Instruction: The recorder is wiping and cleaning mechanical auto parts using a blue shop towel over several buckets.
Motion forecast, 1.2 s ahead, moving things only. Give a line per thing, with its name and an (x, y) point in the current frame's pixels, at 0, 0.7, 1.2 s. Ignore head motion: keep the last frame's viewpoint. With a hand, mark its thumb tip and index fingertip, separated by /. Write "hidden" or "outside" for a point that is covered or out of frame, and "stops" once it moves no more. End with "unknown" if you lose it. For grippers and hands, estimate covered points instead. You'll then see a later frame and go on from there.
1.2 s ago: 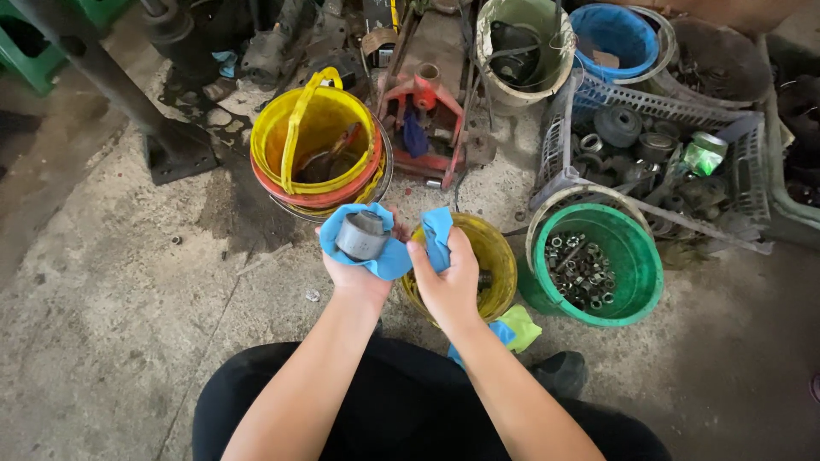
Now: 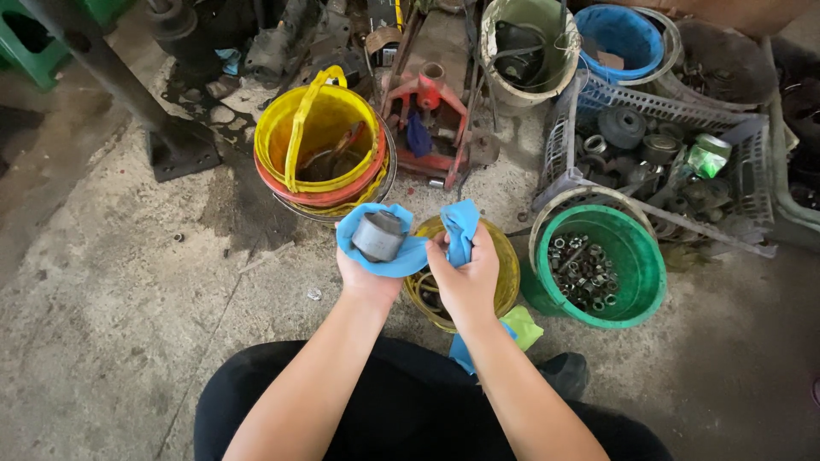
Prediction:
small blue shop towel: (460, 230) (458, 229) (408, 254)
right hand: (428, 245)/(447, 235) (437, 236)/(450, 220) (399, 262)/(399, 250)

